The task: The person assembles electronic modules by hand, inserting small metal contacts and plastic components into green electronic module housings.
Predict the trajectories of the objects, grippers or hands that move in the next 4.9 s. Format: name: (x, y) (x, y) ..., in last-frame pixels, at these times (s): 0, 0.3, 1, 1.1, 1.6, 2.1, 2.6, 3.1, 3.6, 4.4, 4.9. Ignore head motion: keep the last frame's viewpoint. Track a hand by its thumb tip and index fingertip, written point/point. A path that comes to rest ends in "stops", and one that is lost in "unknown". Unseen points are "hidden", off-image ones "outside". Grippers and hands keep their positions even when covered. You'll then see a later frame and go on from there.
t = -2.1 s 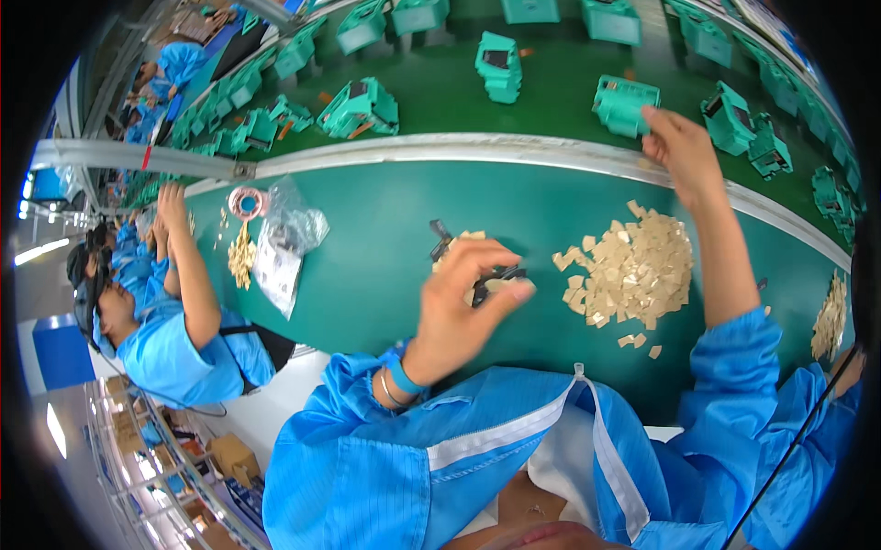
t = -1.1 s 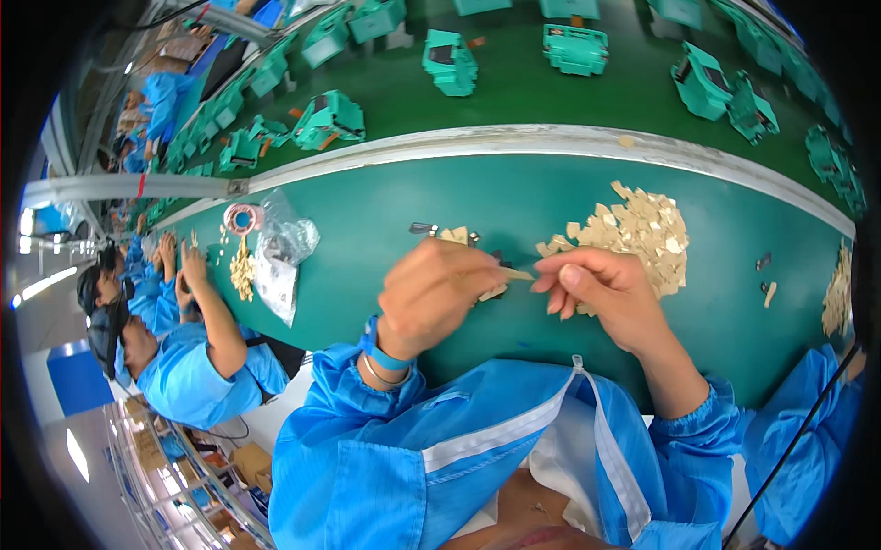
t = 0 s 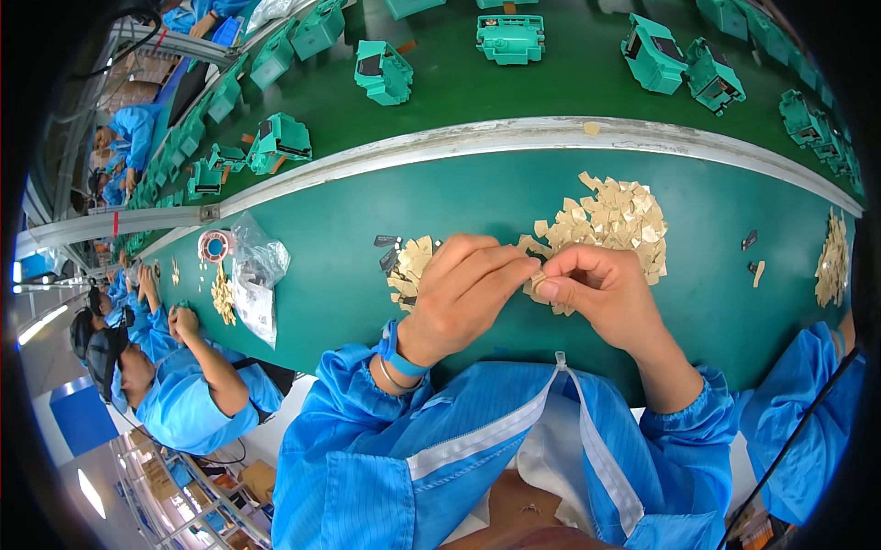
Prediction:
green plastic module housing: (655, 55) (655, 55) (655, 55) (655, 55) (655, 55) (655, 55) (655, 55) (583, 129) (566, 229) (556, 209) (542, 205)
black adhesive flex strip: (535, 272) (543, 274) (544, 267) (547, 268) (555, 271) (610, 243) (680, 84) (635, 51) (577, 165) (629, 139) (624, 236)
left hand: (513, 275)/(528, 260) (526, 284)/(532, 270) (534, 276)/(535, 264) (536, 276)/(538, 264) (534, 269)/(547, 273) (528, 248)/(534, 253) (549, 257)/(551, 228) (543, 243)/(531, 195) (579, 313)/(500, 159) (573, 254)/(520, 164) (561, 241)/(494, 162)
right hand: (541, 286)/(542, 283) (553, 274)/(554, 263) (560, 281)/(556, 263) (566, 288)/(559, 267) (571, 294)/(561, 276) (607, 253)/(610, 241) (669, 137)/(686, 95) (630, 109)/(667, 60) (596, 188)/(588, 168) (602, 234)/(632, 159) (607, 244)/(621, 231)

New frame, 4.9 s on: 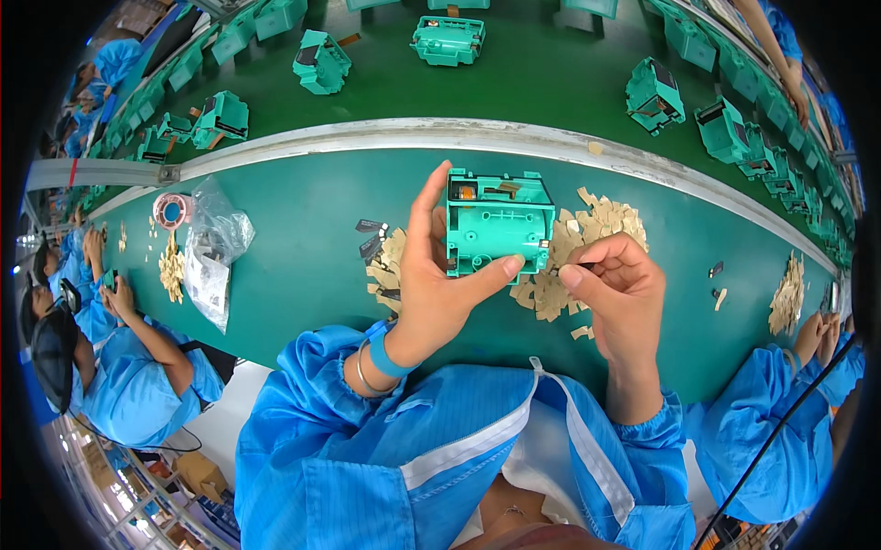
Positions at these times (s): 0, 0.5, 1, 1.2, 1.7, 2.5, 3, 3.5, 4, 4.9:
green plastic module housing: (498, 224) (520, 230) (539, 231) (548, 230) (569, 228) (617, 249) (628, 250) (629, 246) (625, 242) (635, 239)
black adhesive flex strip: (585, 265) (577, 266) (581, 265) (584, 262) (555, 267) (558, 285) (560, 286) (560, 285) (543, 278) (549, 272)
left hand: (515, 263)/(453, 166) (528, 267)/(461, 166) (536, 269)/(471, 172) (538, 267)/(473, 170) (533, 263)/(495, 178) (530, 277)/(528, 214) (537, 278)/(536, 217) (537, 273)/(530, 209) stops
right hand: (565, 272)/(582, 260) (561, 273)/(579, 258) (565, 270)/(581, 256) (569, 269)/(584, 254) (618, 259)/(614, 225) (587, 284)/(604, 279) (587, 284)/(607, 277) (588, 284)/(608, 278) (611, 262)/(638, 241) (590, 261)/(590, 273)

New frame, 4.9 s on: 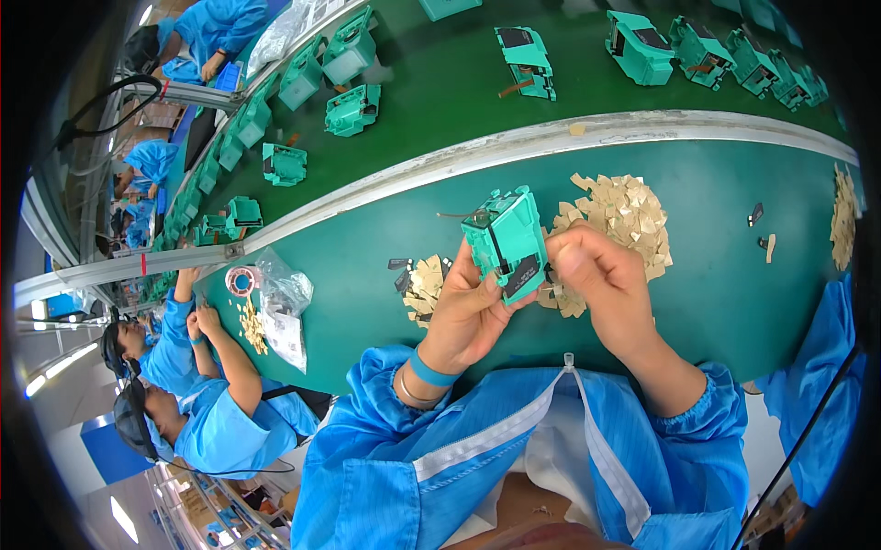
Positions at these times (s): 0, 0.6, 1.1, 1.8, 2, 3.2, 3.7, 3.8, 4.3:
green plastic module housing: (505, 243) (513, 241) (440, 158) (348, 115) stops
black adhesive flex strip: (522, 275) (528, 271) (464, 171) hidden hidden hidden hidden hidden hidden
black adhesive flex strip: hidden hidden hidden (433, 274) (432, 277) (524, 266) (537, 261) (540, 259) (542, 270)
left hand: (497, 277)/(499, 220) (509, 274)/(502, 217) (433, 180)/(436, 164) (447, 289)/(431, 256) (439, 286)/(432, 268) (528, 277)/(532, 257) (524, 275)/(529, 243) (519, 268)/(525, 237) (525, 280)/(527, 258)
right hand: (540, 259)/(552, 269) (533, 275)/(546, 276) (565, 228)/(554, 220) (559, 240)/(552, 233) (559, 241)/(554, 235) (537, 277)/(527, 274) (553, 258)/(546, 251) (556, 252)/(547, 255) (546, 278)/(548, 263)

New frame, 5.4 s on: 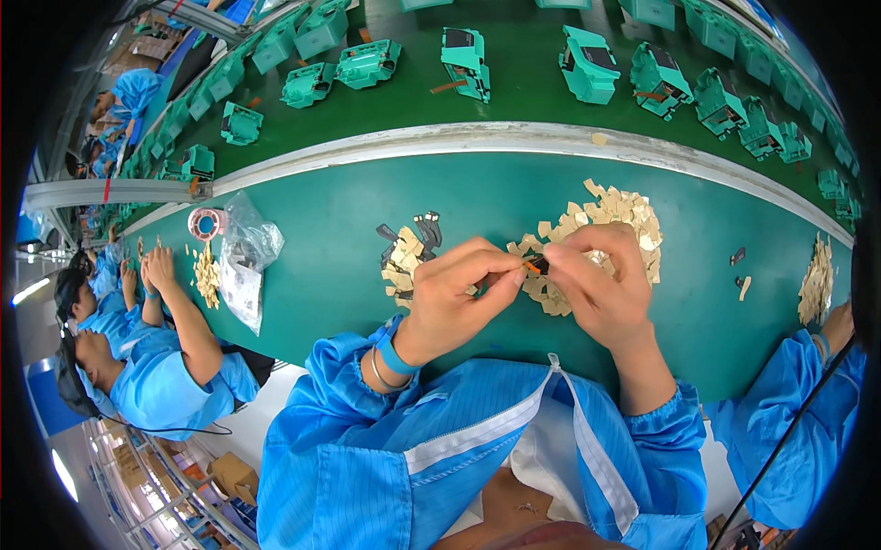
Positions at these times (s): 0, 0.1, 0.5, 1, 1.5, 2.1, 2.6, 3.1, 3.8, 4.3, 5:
green plastic module housing: (661, 80) (661, 80) (661, 80) (661, 80) (574, 234) (450, 219) (467, 225) (471, 230) (477, 229) stops
black adhesive flex strip: (537, 264) (535, 269) (533, 278) (710, 76) (582, 84) (551, 254) (553, 266) (557, 268) (561, 275) (565, 271) (532, 270)
left hand: (517, 272)/(518, 265) (519, 277)/(523, 268) (520, 268)/(531, 275) (518, 265)/(525, 255) (513, 288)/(509, 208) (497, 278)/(495, 226) (512, 289)/(500, 234) (515, 294)/(506, 239) (520, 292)/(509, 241) (524, 296)/(513, 244) (504, 284)/(508, 232)
right hand: (546, 278)/(552, 259) (546, 281)/(546, 265) (556, 290)/(549, 272) (645, 119)/(719, 89) (594, 218)/(601, 98) (543, 262)/(550, 252) (529, 270)/(549, 268) (534, 271)/(555, 273) (539, 278)/(558, 279) (540, 275)/(559, 275) (548, 265)/(541, 258)

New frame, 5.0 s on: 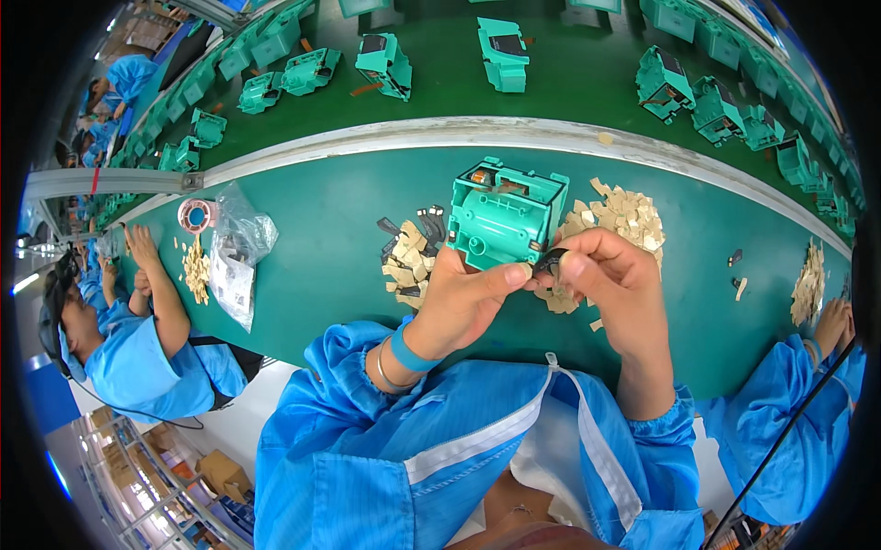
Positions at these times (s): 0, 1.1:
left hand: (523, 271)/(523, 225) (498, 270)/(523, 234)
right hand: (565, 253)/(556, 248) (553, 271)/(569, 266)

